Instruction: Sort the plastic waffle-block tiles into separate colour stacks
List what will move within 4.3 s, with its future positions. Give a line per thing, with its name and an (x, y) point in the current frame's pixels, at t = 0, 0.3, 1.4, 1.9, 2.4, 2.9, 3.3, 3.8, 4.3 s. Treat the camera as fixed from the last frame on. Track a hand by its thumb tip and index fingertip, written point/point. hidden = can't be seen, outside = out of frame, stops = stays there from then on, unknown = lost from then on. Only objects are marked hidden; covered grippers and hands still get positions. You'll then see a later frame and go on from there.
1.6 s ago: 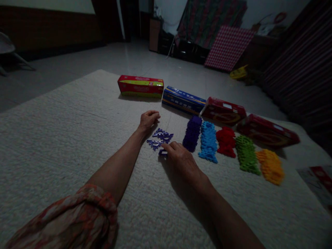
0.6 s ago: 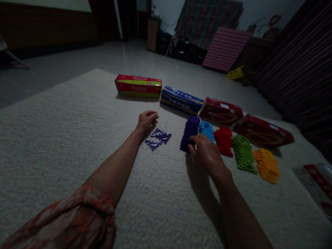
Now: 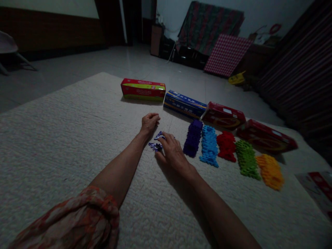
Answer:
purple triangular waffle tile: (159, 136) (161, 140) (185, 150) (186, 152) hidden hidden hidden hidden hidden
purple triangular waffle tile: (168, 141) (168, 141) (168, 141) (168, 141) (169, 160) (174, 156) (176, 156) (185, 154) hidden
purple triangular waffle tile: (155, 146) (155, 146) (155, 146) (155, 146) (155, 146) (155, 146) (155, 146) (155, 146) (159, 159)
right hand: (159, 152)/(156, 141) (159, 146)/(158, 140) (193, 154)/(189, 148) (195, 154)/(190, 146) (173, 165)/(168, 163) (179, 160)/(175, 156) (184, 159)/(181, 159) (191, 158)/(189, 158) (171, 167)/(166, 162)

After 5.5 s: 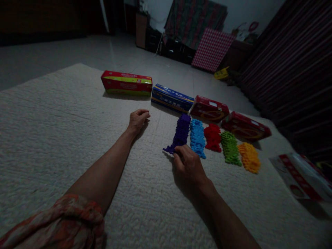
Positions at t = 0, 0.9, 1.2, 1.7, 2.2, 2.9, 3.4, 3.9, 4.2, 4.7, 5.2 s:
red and yellow cardboard box: (127, 83) (127, 83) (127, 83) (127, 83) (127, 85) (134, 129) (134, 139) (136, 138) (135, 142) (134, 147) (131, 151)
left hand: (150, 115)/(148, 113) (150, 114)/(149, 113) (149, 114)/(148, 113) (125, 93)/(128, 89) (117, 87)/(119, 85) (112, 124)/(117, 125) (111, 128)/(119, 119) (111, 132)/(124, 118) (109, 139)/(122, 127) (104, 141)/(122, 129) (105, 130)/(116, 120)
right hand: (175, 155)/(172, 155) (168, 159)/(163, 161) (160, 160)/(156, 162) (145, 153)/(140, 154) (146, 153)/(141, 155) (161, 137)/(157, 130) (161, 147)/(157, 139) (162, 147)/(155, 135) (161, 153)/(157, 141) (160, 154)/(154, 144) (164, 141)/(158, 132)

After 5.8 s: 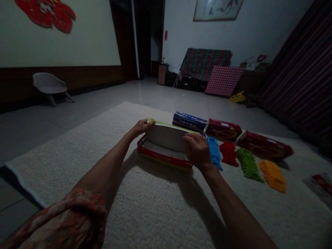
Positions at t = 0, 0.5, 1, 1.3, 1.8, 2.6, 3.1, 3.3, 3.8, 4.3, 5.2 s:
red and yellow cardboard box: (165, 150) (164, 153) (163, 150) (165, 144) (169, 141) (169, 139) (167, 141) (167, 140) (167, 140) (167, 140) (166, 144)
left hand: (155, 122)/(154, 125) (154, 133)/(158, 126) (152, 134)/(153, 134) (156, 129)/(156, 129) (155, 124)/(156, 123) (157, 126)/(157, 124) (157, 125)/(157, 123) (157, 125)/(157, 123) (158, 125)/(158, 123) (157, 125)/(158, 123) (155, 126)/(156, 123)
right hand: (188, 141)/(184, 137) (183, 150)/(180, 143) (185, 146)/(178, 141) (185, 140)/(179, 136) (188, 135)/(182, 132) (199, 135)/(195, 135) (204, 154)/(201, 154) (202, 160)/(199, 157) (201, 163)/(198, 159) (202, 154)/(201, 153) (204, 150)/(204, 150)

